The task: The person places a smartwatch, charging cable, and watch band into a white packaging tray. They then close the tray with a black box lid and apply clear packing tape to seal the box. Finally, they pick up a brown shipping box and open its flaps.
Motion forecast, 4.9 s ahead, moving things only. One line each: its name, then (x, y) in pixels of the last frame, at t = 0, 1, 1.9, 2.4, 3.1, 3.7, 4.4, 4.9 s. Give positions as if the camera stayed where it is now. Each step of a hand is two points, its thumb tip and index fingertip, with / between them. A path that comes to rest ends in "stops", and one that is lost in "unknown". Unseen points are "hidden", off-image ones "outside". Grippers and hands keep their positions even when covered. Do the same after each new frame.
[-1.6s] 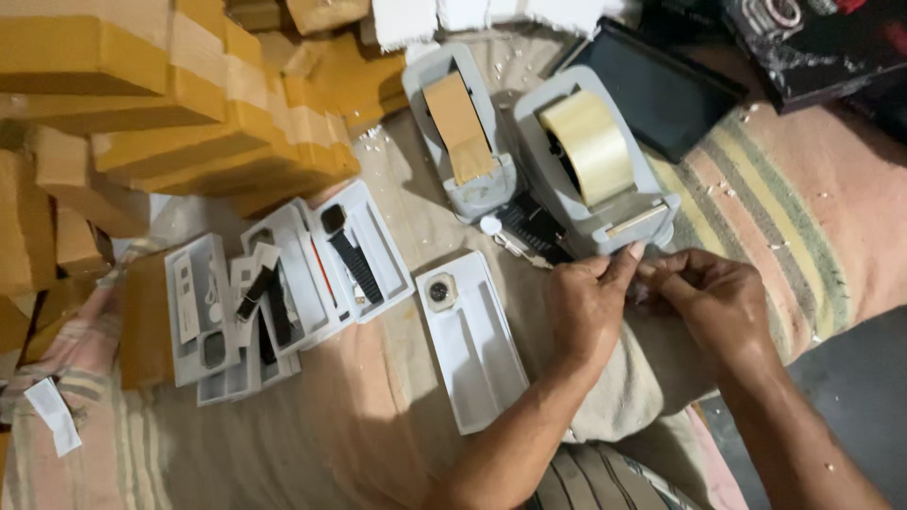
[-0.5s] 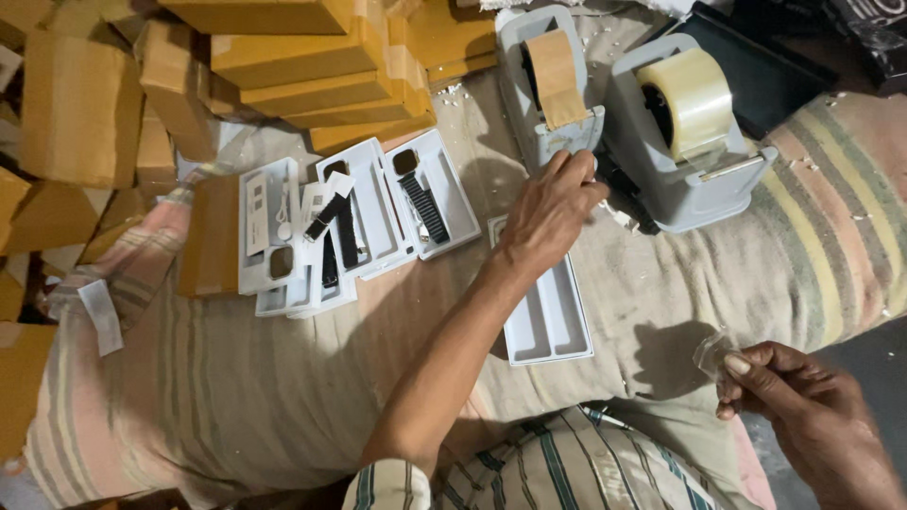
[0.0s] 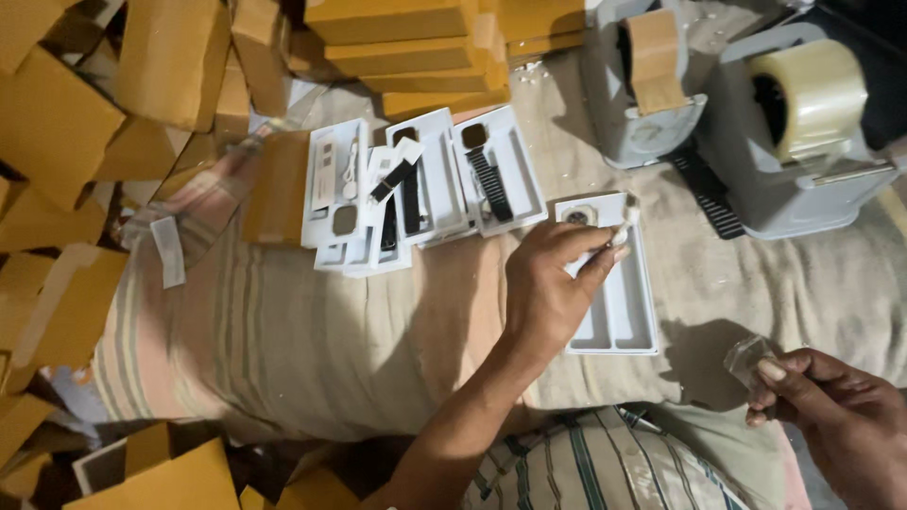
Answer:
white charging cable: (624, 229) (588, 287) (506, 260) (530, 256) (529, 271) stops
piece of clear tape: (750, 360) (738, 367) (628, 302) (626, 281) (617, 292) (602, 284) (594, 281) (585, 288)
left hand: (616, 251)/(610, 232) (608, 283)/(596, 273) (503, 289)/(501, 274) (528, 272)/(516, 247) (495, 305)/(501, 283) (541, 315)/(540, 291) (546, 320)/(548, 289) (590, 337)/(578, 292)
right hand: (776, 368)/(759, 379) (765, 374)/(750, 388) (641, 304)/(659, 325) (631, 269)/(656, 289) (623, 283)/(646, 300) (603, 281)/(632, 289) (593, 278)/(620, 282) (590, 281)/(609, 274)

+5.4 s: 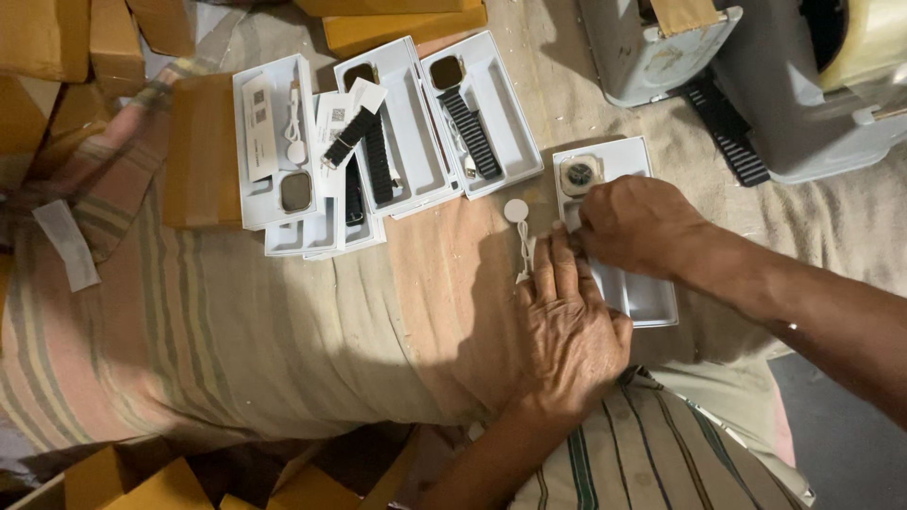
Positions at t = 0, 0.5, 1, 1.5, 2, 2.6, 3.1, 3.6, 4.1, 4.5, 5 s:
white charging cable: (523, 239) (523, 239) (523, 239) (523, 239) (523, 239) (546, 183) (601, 230) (594, 241) (591, 240) stops
left hand: (622, 314)/(569, 253) (609, 310)/(567, 254) (601, 300)/(569, 244) (626, 278)/(581, 262) (600, 267)/(568, 240) (599, 273)/(572, 239) (594, 259)/(571, 240) (601, 267)/(570, 229) (608, 269)/(575, 237) (606, 267)/(575, 238) (633, 278)/(577, 237)
right hand: (589, 243)/(608, 233) (591, 244)/(594, 191) (591, 250)/(597, 205) (591, 235)/(590, 201) (534, 190)/(569, 171) (543, 148)/(560, 138) (601, 216)/(613, 210) (606, 232)/(614, 230) (606, 231)/(607, 220) (605, 241)/(608, 228) (616, 246)/(608, 232)

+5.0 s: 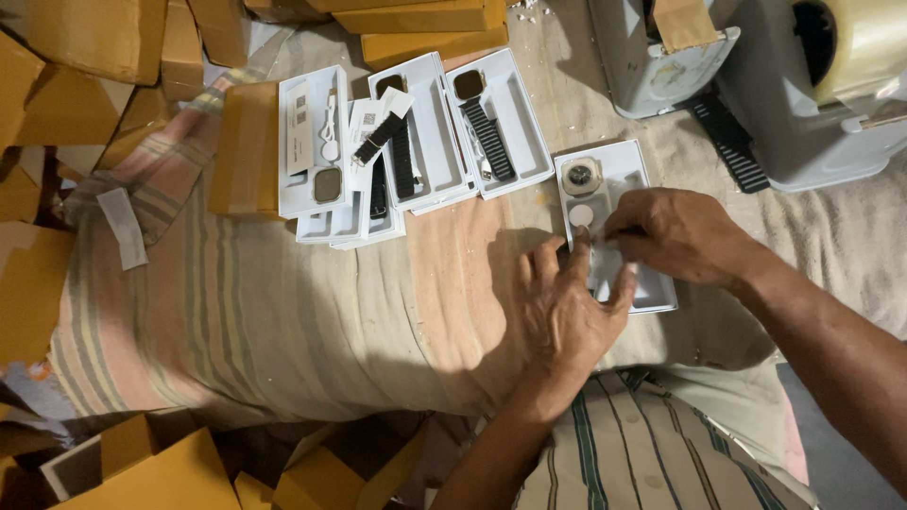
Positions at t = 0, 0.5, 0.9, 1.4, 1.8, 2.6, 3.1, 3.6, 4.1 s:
white packaging tray with watch face: (614, 228) (614, 228) (616, 222) (619, 189) stops
white charging cable: (587, 238) (587, 233) (586, 222) (592, 191) (593, 190) (599, 199) stops
left hand: (630, 272)/(581, 235) (635, 279)/(586, 231) (637, 276)/(584, 214) (644, 258)/(589, 181) (637, 243)/(592, 178) (623, 277)/(593, 199) (617, 276)/(585, 198) (613, 276)/(584, 200) (628, 263)/(591, 199)
right hand: (618, 246)/(612, 233) (619, 231)/(599, 217) (620, 240)/(622, 200) (624, 198)/(638, 172) (581, 271)/(607, 188) (569, 287)/(610, 203) (568, 291)/(622, 215) (561, 280)/(617, 191) (570, 283)/(615, 193)

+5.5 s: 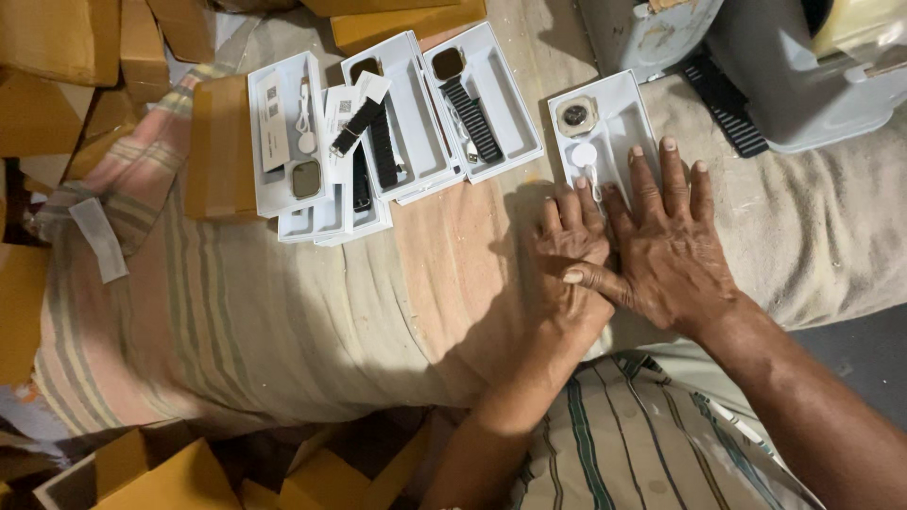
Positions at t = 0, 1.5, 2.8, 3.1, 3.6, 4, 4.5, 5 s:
long black ribbed watch strap: (727, 109) (727, 109) (651, 256) (627, 285) (650, 273) (671, 284) (716, 256) (724, 262)
black watch strap with buckle: hidden (743, 72) (743, 72) (740, 113) (735, 177) (739, 187) (751, 258) (738, 283)
left hand: (618, 235)/(580, 178) (686, 260)/(594, 149) (643, 253)/(657, 256) (618, 286)/(631, 283) (640, 279)/(650, 275) (665, 289)/(669, 280) (705, 263)/(710, 251) (707, 273)/(715, 260)
right hand: (567, 279)/(613, 181) (698, 307)/(721, 223) (733, 229)/(735, 216) (711, 79)/(718, 79) (739, 196)/(749, 173) (735, 210)/(753, 182) (768, 275)/(760, 258) (743, 289)/(746, 263)

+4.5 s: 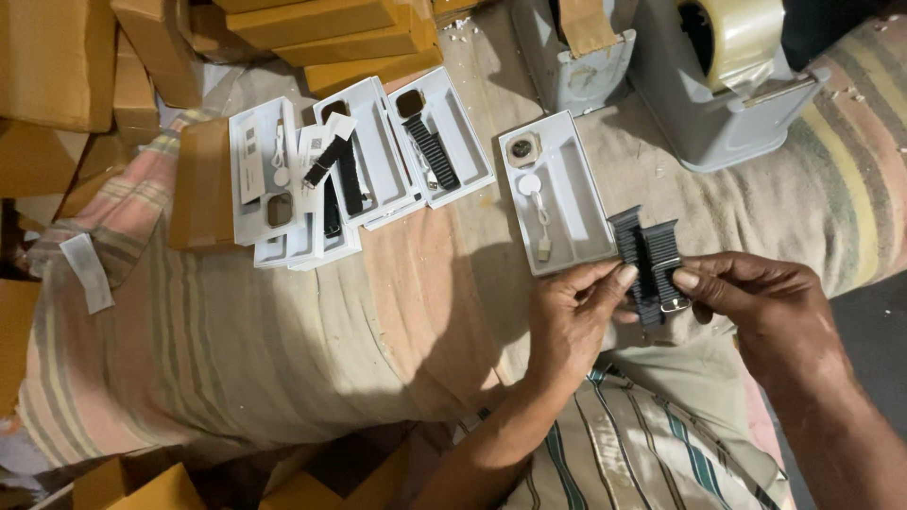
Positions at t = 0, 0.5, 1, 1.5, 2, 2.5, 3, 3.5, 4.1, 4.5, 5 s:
long black ribbed watch strap: (636, 266) (643, 272) (645, 274) (640, 203) (635, 210) stops
black watch strap with buckle: (666, 266) (652, 289) (651, 291) (647, 212) (639, 216) stops
piece of clear tape: hidden hidden hidden hidden hidden hidden (786, 150) (783, 158) (783, 166) (775, 176) (762, 191)
left hand: (629, 273)/(635, 262) (632, 282)/(640, 270) (634, 284)/(637, 269) (652, 310)/(653, 290) (677, 97)/(666, 138) outside/(694, 61) (706, 62)/(698, 104) (767, 113)/(763, 150) (770, 131)/(784, 141) (797, 118)/(784, 129) (776, 134)/(770, 141)
right hand: (688, 282)/(682, 268) (664, 295)/(666, 272) (661, 294)/(665, 275) (640, 210)/(666, 196) (811, 42)/(826, 53) (793, 61)/(801, 51) (807, 135)/(809, 148) (821, 141)/(833, 122) (833, 145)/(849, 124) (798, 171)/(797, 164) (774, 195)/(784, 179)

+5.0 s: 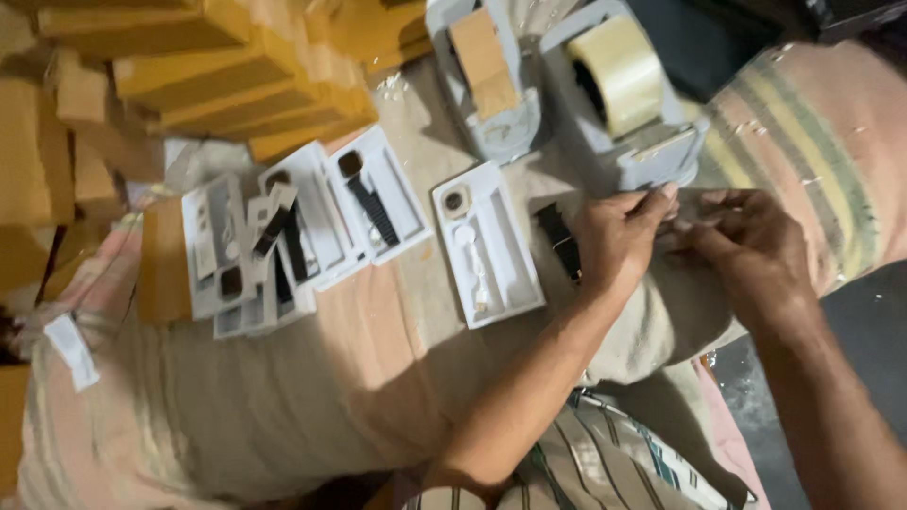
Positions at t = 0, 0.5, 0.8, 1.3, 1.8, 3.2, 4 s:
piece of clear tape: (677, 227) (563, 247) (506, 244) (511, 248) (516, 251) hidden hidden
left hand: (676, 175)/(677, 179) (544, 300)/(527, 250) (536, 286)/(491, 235) (545, 288)/(484, 236) (537, 284)/(478, 241) (546, 301)/(491, 250) (508, 263)/(494, 235)
right hand: (690, 229)/(702, 210) (583, 254)/(585, 238) (511, 246)/(526, 209) (517, 249)/(536, 195) (518, 252)/(537, 189) (542, 221)/(541, 214) (472, 223)/(494, 200)

